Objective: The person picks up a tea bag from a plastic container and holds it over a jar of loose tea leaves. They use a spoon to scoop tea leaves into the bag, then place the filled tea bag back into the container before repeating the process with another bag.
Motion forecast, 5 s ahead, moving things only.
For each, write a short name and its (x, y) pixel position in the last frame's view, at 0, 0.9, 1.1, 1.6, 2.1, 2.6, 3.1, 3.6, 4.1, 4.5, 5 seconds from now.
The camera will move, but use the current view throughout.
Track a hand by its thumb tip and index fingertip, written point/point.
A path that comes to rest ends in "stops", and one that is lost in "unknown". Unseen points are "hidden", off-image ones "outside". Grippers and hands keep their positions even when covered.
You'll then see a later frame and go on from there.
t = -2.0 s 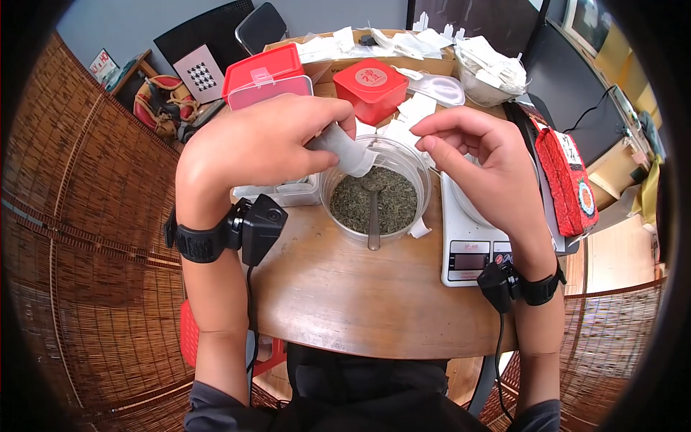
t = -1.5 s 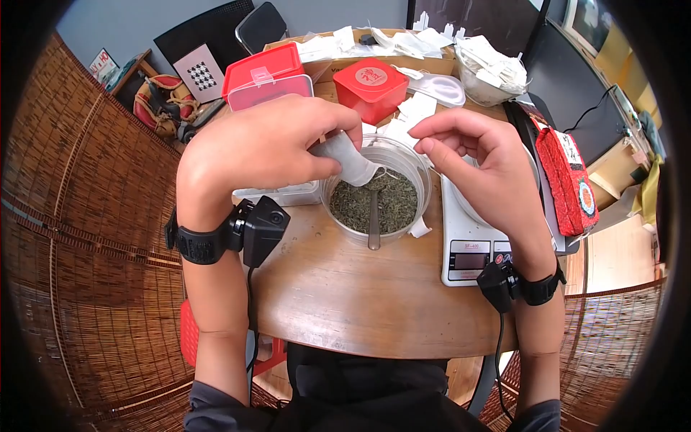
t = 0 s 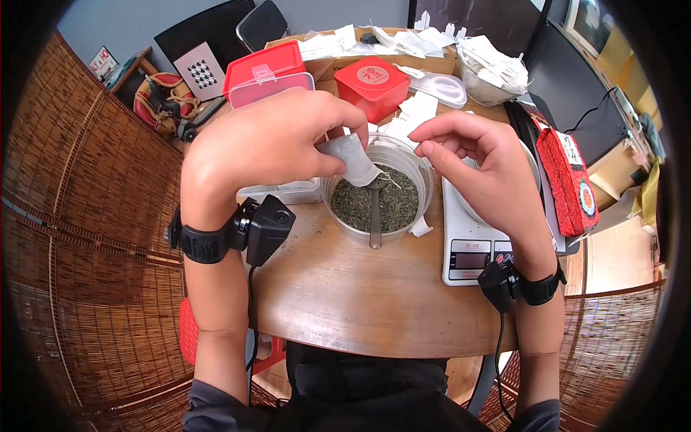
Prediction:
white drawstring tea bag: (352, 160) (356, 159) (357, 160) (362, 164) (382, 168) (398, 159) (398, 166) (398, 170) (393, 172) (399, 170) (387, 178)
left hand: (334, 168)/(354, 142) (340, 166)/(358, 141) (341, 166)/(359, 140) (347, 161)/(359, 139) (371, 164)/(381, 140) (366, 160)/(385, 130) (374, 162)/(386, 140) (372, 162)/(382, 144) (380, 158)/(380, 143) (377, 156)/(378, 144) (391, 159)/(379, 156)
right hand: (426, 147)/(417, 139) (426, 150)/(416, 144) (426, 150)/(416, 145) (425, 150)/(416, 146) (406, 169)/(409, 154) (421, 153)/(421, 147) (416, 171)/(415, 147) (426, 182)/(414, 136) (424, 191)/(401, 129) (424, 192)/(401, 127) (416, 192)/(404, 143)

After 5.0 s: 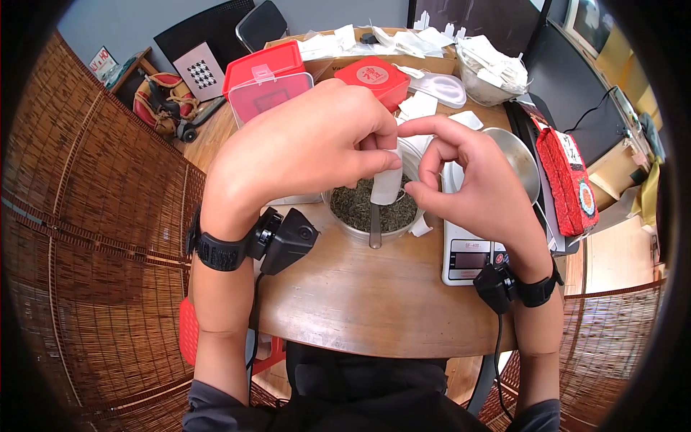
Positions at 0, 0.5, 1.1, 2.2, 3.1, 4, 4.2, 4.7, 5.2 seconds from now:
white drawstring tea bag: (387, 178) (392, 168) (402, 169) (430, 112) hidden hidden hidden hidden hidden
white drawstring tea bag: hidden hidden hidden hidden hidden (280, 136) (286, 130) (401, 133) (406, 131)
clear plastic box with hinged lid: (296, 199) (296, 199) (296, 199) (296, 199) (296, 199) (289, 174) (286, 175) (293, 196) (293, 196)
left hand: (391, 158)/(378, 156) (382, 155)/(372, 154) (374, 161)/(384, 139) (316, 108)/(311, 108) (252, 160)/(249, 136) (267, 156)/(263, 129) (269, 147)/(271, 126) (392, 158)/(399, 109) (389, 154)/(385, 112)
right hand: (416, 192)/(404, 142) (417, 187)/(398, 123) (407, 175)/(413, 163) (457, 117)/(450, 102) (441, 137)/(435, 110) (434, 143)/(425, 122) (431, 146)/(423, 128) (411, 170)/(400, 137) (418, 154)/(416, 137)

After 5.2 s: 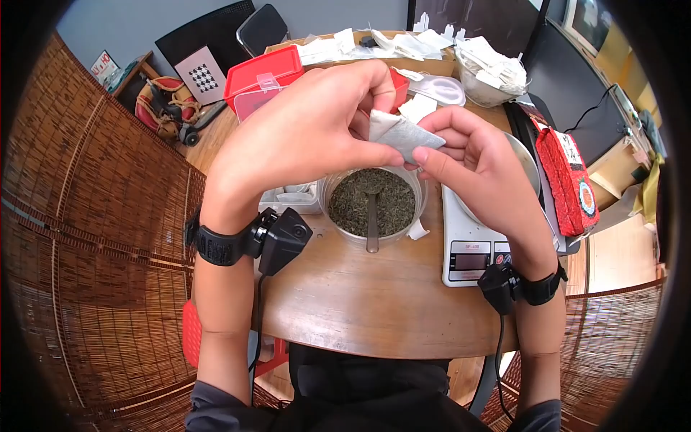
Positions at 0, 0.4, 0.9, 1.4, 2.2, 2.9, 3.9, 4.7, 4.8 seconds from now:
white drawstring tea bag: (404, 135) (408, 139) (405, 142) (412, 147) (408, 150) (403, 151) (384, 158) (383, 163) (385, 166)
left hand: (387, 157)/(382, 116) (378, 156)/(374, 135) (365, 139)/(371, 115) (386, 158)/(384, 141) (404, 153)/(398, 127) (397, 154)/(387, 131) (382, 148)/(378, 131) (375, 152)/(375, 140) (374, 154)/(375, 143)
right hand: (416, 157)/(414, 140) (423, 150)/(419, 136) (425, 147)/(423, 131) (425, 142)/(421, 125) (419, 148)/(418, 128) (413, 152)/(422, 134) (411, 161)/(404, 135) (408, 161)/(405, 143) (407, 160)/(403, 141)

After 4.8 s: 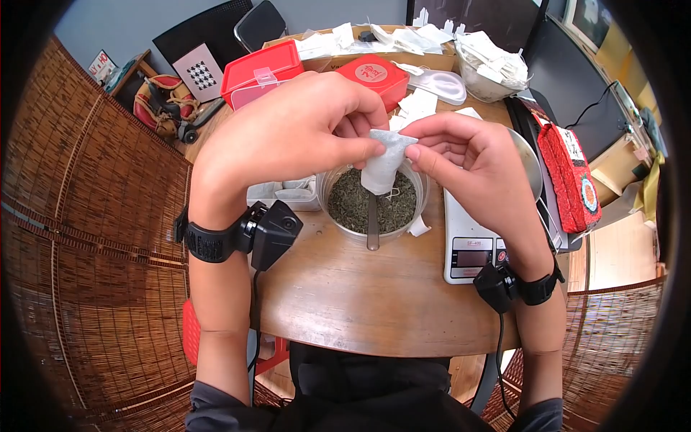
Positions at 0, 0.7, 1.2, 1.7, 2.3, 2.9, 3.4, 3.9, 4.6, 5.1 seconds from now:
white drawstring tea bag: (385, 161) (383, 164) (382, 157) (439, 106) hidden hidden hidden hidden hidden hidden
white drawstring tea bag: hidden hidden hidden hidden hidden hidden hidden hidden (310, 127) (414, 110)
clear plastic box with hinged lid: (285, 190) (285, 190) (285, 190) (285, 190) (285, 190) (310, 177) (304, 183) (283, 174) stops
left hand: (374, 149)/(375, 138) (376, 147)/(377, 137) (380, 143)/(377, 132) (377, 92)/(368, 88) (288, 149)/(287, 146) (296, 185)/(303, 160) (298, 169)/(306, 157) (288, 129)/(283, 120) (307, 105)/(298, 96) (397, 95)/(387, 88)
right hand: (408, 155)/(404, 136) (406, 166)/(401, 122) (402, 177)/(393, 125) (458, 106)/(469, 85) (455, 114)/(473, 83) (443, 127)/(441, 100) (440, 133)/(429, 106) (434, 136)/(426, 114) (426, 141)/(419, 123) (415, 140)/(413, 105)

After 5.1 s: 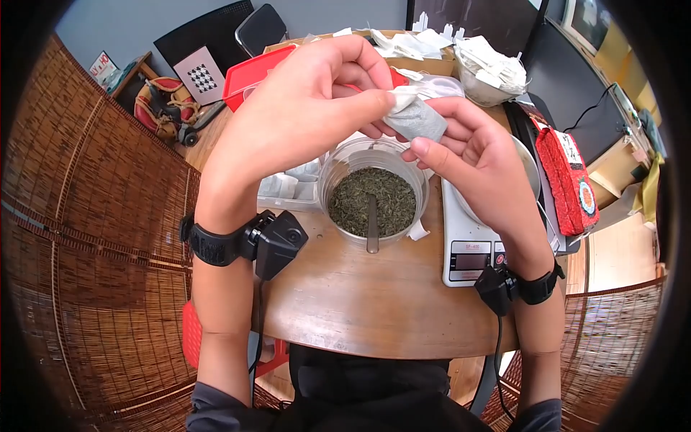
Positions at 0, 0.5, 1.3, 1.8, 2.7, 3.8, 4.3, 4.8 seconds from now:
white drawstring tea bag: (413, 117) (407, 135) (402, 147) (397, 154) (392, 161) (386, 163) (382, 160) (390, 161)
left hand: (397, 102)/(387, 95) (393, 132)/(389, 120) (379, 152)/(378, 138) (387, 155)/(381, 136) (395, 150)/(395, 127) (387, 153)/(388, 137) (393, 140)/(387, 132) (387, 143)/(387, 138)
right hand: (414, 146)/(413, 111) (414, 154)/(408, 119) (410, 158)/(406, 126) (406, 161)/(407, 134) (403, 166)/(408, 143) (402, 166)/(413, 148) (407, 169)/(414, 139) (419, 176)/(406, 120)

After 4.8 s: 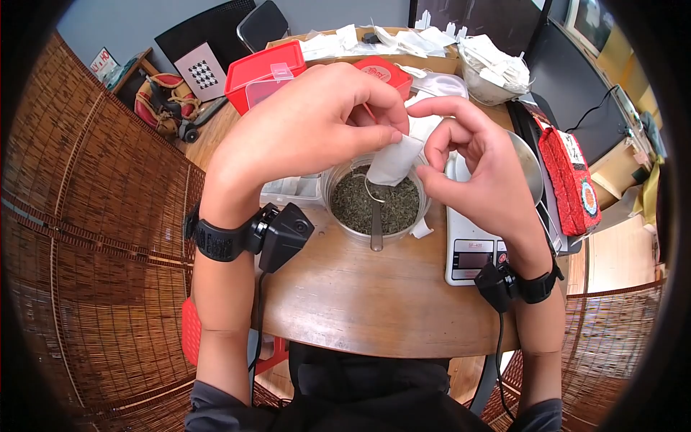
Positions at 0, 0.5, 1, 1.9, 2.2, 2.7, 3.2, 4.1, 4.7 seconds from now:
white drawstring tea bag: (395, 158) (397, 153) (406, 123) hidden hidden hidden hidden hidden hidden
white drawstring tea bag: hidden hidden hidden (281, 183) (288, 184) (305, 122) (413, 104) (415, 140) (412, 151)
left hand: (393, 139)/(392, 135) (387, 131)/(389, 127) (404, 98)/(393, 83) (272, 169)/(277, 151) (273, 184)/(280, 161) (307, 109)/(301, 102) (398, 103)/(380, 81) (399, 143)/(391, 124) (389, 156)/(383, 149)
right hand: (424, 173)/(412, 117) (420, 176)/(407, 119) (416, 144)/(429, 111) (448, 138)/(442, 109) (445, 138)/(441, 111) (441, 137)/(435, 115) (421, 144)/(417, 120) (419, 157)/(426, 132) (418, 151)/(423, 130)

